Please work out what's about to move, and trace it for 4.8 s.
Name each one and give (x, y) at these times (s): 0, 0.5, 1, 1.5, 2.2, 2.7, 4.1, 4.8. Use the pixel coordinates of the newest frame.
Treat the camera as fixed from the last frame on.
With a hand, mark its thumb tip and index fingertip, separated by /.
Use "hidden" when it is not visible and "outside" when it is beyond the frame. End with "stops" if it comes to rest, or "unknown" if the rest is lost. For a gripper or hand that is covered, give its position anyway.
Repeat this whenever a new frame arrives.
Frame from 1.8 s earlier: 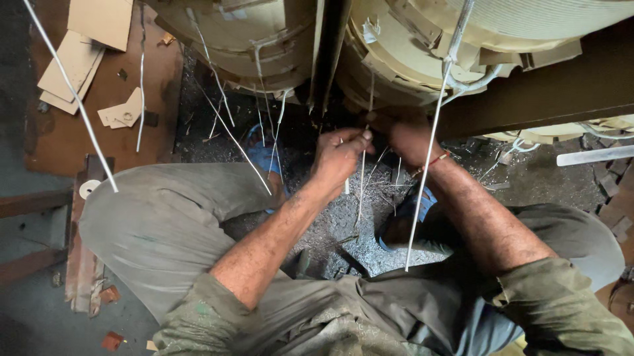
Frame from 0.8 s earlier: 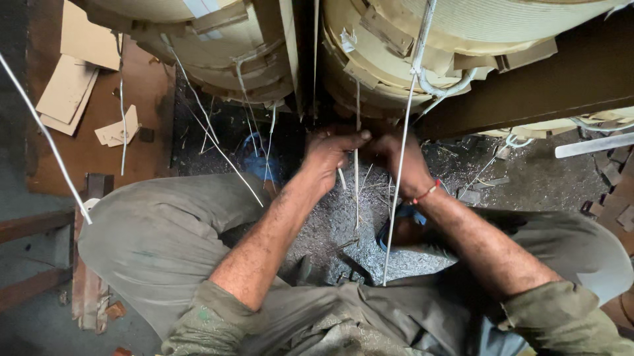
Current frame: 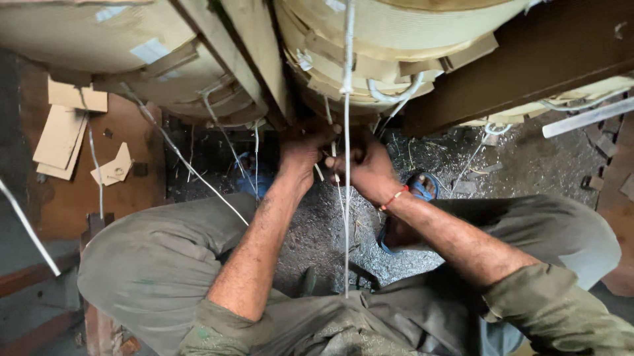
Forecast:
thin silver lead wire: (338, 180) (340, 186) (341, 182) (340, 184) (349, 180) (347, 183) (348, 172) (345, 173)
short cream insulating sleeve: (331, 131) (340, 142) (341, 136) (338, 130) (347, 128) (340, 130) (336, 134) (328, 129)
short cream insulating sleeve: (318, 171) (318, 166) (318, 162) (316, 153) hidden hidden (320, 169) hidden
left hand: (334, 128)/(327, 125) (332, 121)/(325, 116) (325, 115)/(322, 121) (312, 109)/(307, 99) (334, 112)/(330, 125) (326, 109)/(326, 116) (326, 118)/(327, 112) (315, 99)/(325, 101)
right hand: (332, 160)/(344, 133) (329, 159)/(339, 139) (331, 149)/(326, 155) (331, 156)/(329, 166) (337, 139)/(329, 140) (332, 140)/(326, 134) (346, 186)/(355, 196) (345, 192)/(353, 200)

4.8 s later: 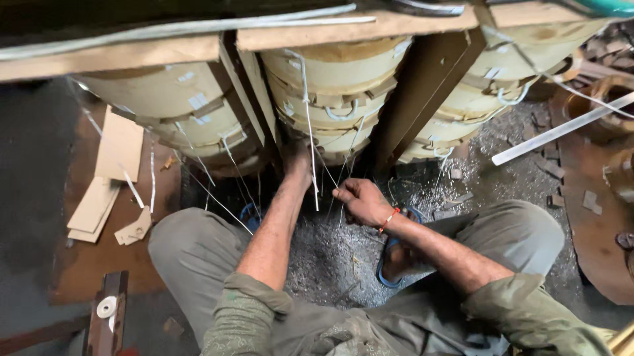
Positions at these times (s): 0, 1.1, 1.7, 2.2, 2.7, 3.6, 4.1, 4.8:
thin silver lead wire: (332, 178) (327, 163) stops
thin silver lead wire: (352, 153) (369, 170) (365, 173) (360, 177) (358, 177) (363, 176) (361, 181) (361, 175)
short cream insulating sleeve: (316, 152) (339, 124) stops
short cream insulating sleeve: hidden (344, 249) (343, 254) (345, 254) (349, 254) (366, 217) (364, 193) (360, 196)
left hand: (306, 139)/(314, 140) (349, 222)/(357, 221) (354, 235)/(354, 229) (353, 238)/(352, 236) (357, 235)/(358, 233) (367, 195)/(366, 201) (367, 167)/(368, 173) (366, 179)/(364, 180)
right hand: (334, 192)/(342, 200) (368, 203)/(364, 199) (364, 206)/(360, 199) (359, 211)/(357, 207) (356, 214)/(355, 209) (364, 145)/(362, 149) stops

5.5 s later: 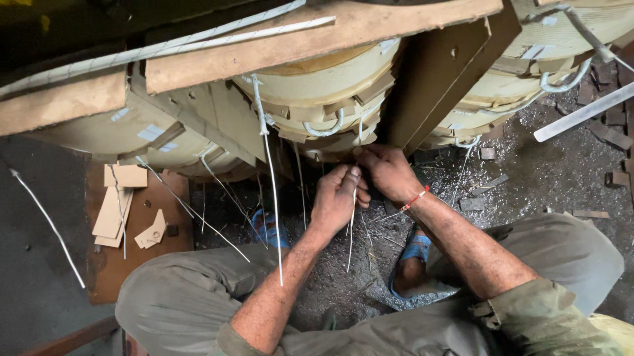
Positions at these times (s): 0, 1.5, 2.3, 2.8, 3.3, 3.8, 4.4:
thin silver lead wire: (301, 188) (301, 188) (301, 188) (301, 188) (301, 188) (301, 188) (288, 201)
thin silver lead wire: (355, 193) (355, 208) (352, 213) (360, 210) (360, 207) (354, 212) (353, 204)
short cream insulating sleeve: (353, 208) (359, 183) (357, 183) (363, 180) (363, 164) (361, 161) (358, 137)
left hand: (357, 169)/(363, 182) (359, 161)/(365, 155) (364, 143)/(361, 146) (371, 148)/(368, 146) (371, 149)/(362, 145) (367, 143)/(359, 141) (361, 149)/(362, 149)
right hand: (359, 152)/(352, 161) (360, 188)/(368, 160) (352, 188)/(367, 164) (363, 175)/(373, 146) (359, 176)/(372, 153) (355, 188)/(359, 177) (347, 210)/(346, 214)

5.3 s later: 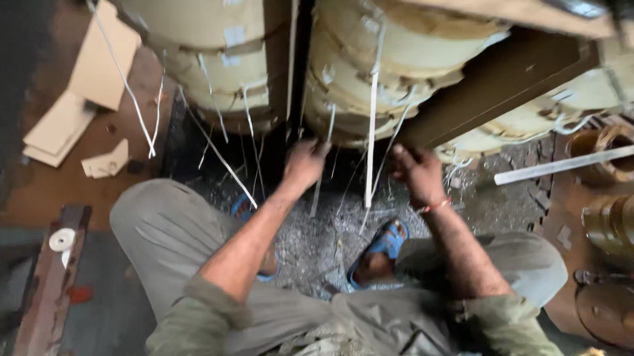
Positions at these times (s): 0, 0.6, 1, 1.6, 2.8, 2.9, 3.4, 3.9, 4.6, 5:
thin silver lead wire: (322, 166) (343, 166) (370, 147) (374, 144) (379, 125) (379, 126) (383, 130) (386, 133) (363, 157) (351, 170)
thin silver lead wire: (384, 160) (376, 177) (352, 154) (367, 141) (366, 136) (365, 136) (360, 139) (355, 142) (357, 160) (359, 169)
short cream insulating sleeve: (331, 124) (335, 121) (349, 117) (360, 118) (365, 120) (364, 120) hidden hidden hidden hidden
left hand: (328, 140)/(324, 142) (339, 133)/(343, 137) (368, 134)/(363, 123) (367, 134)/(369, 127) (367, 135)/(374, 128) (367, 132)/(372, 123) (373, 137)/(372, 132) (363, 137)/(363, 139) (392, 167)/(394, 151) (351, 143)/(352, 143)
right hand: (397, 148)/(394, 151) (388, 142)/(388, 138) (378, 126)/(374, 124) (382, 122)/(376, 120) (401, 139)/(390, 127) (401, 137)/(390, 128) (398, 146)/(397, 132) (400, 146)/(400, 137) (366, 164)/(372, 153) (377, 144)/(371, 143)

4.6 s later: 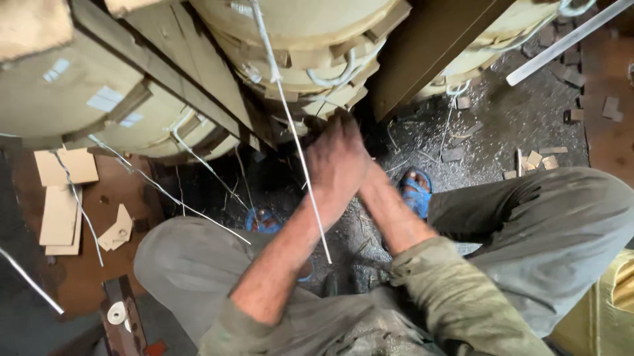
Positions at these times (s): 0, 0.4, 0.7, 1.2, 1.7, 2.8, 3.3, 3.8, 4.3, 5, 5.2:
thin silver lead wire: (316, 135) (310, 154) (312, 156) (331, 149) (350, 142) hidden (369, 118) (324, 145) (315, 147) (304, 150) (299, 151)
thin silver lead wire: (313, 138) (320, 147) (342, 135) (323, 142) (303, 150) hidden (317, 103) (340, 119) (331, 118) (320, 117) (315, 116)
left hand: (355, 132)/(349, 111) (299, 120)/(302, 118) (313, 136)/(315, 143) (350, 145)/(345, 138) (306, 120)/(311, 117) (304, 133)/(301, 73) (316, 123)/(314, 115) (312, 98)/(314, 89) (308, 92)/(318, 79) (308, 95)/(314, 77) (305, 99)/(316, 82)
right hand: (330, 132)/(332, 115) (327, 110)/(322, 109) (345, 112)/(341, 107) (302, 151)/(316, 139) (334, 109)/(325, 105) (332, 130)/(323, 107) (329, 95)/(320, 93) (331, 125)/(340, 107) (326, 104)/(318, 108) (320, 119)/(322, 118) (326, 110)/(316, 114)

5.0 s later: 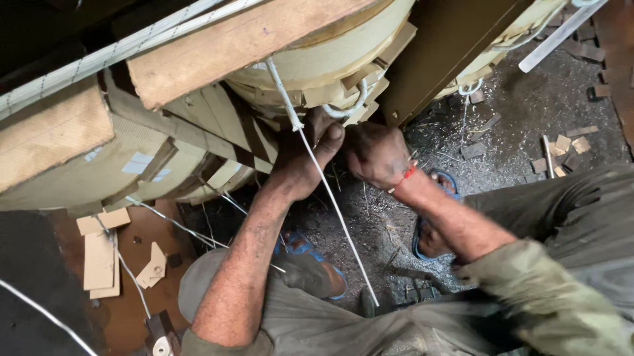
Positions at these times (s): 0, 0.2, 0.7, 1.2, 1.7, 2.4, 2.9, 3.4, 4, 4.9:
green-handled pliers: hidden hidden hidden hidden hidden hidden outside outside (398, 182) (394, 163)
thin silver lead wire: (335, 179) (331, 180) (331, 178) (344, 180) (348, 178) hidden hidden hidden (371, 172) (368, 169)
thin silver lead wire: (346, 143) (342, 143) (348, 140) (353, 137) hidden hidden hidden hidden (381, 148) (357, 143)
left hand: (337, 132)/(336, 105) (334, 138)/(338, 110) (340, 133)/(339, 106) (336, 139)/(332, 106) (349, 139)/(336, 105) (351, 141)/(354, 111) (343, 120)/(346, 100) (350, 140)/(354, 110) (357, 162)/(344, 103) (363, 154)/(347, 104)
right hand: (345, 142)/(347, 140) (350, 133)/(340, 137) (354, 148)/(358, 139) (358, 138)/(346, 141) (348, 158)/(353, 146) (360, 132)/(352, 136) outside outside (396, 197)/(407, 191) (386, 179)/(392, 171)

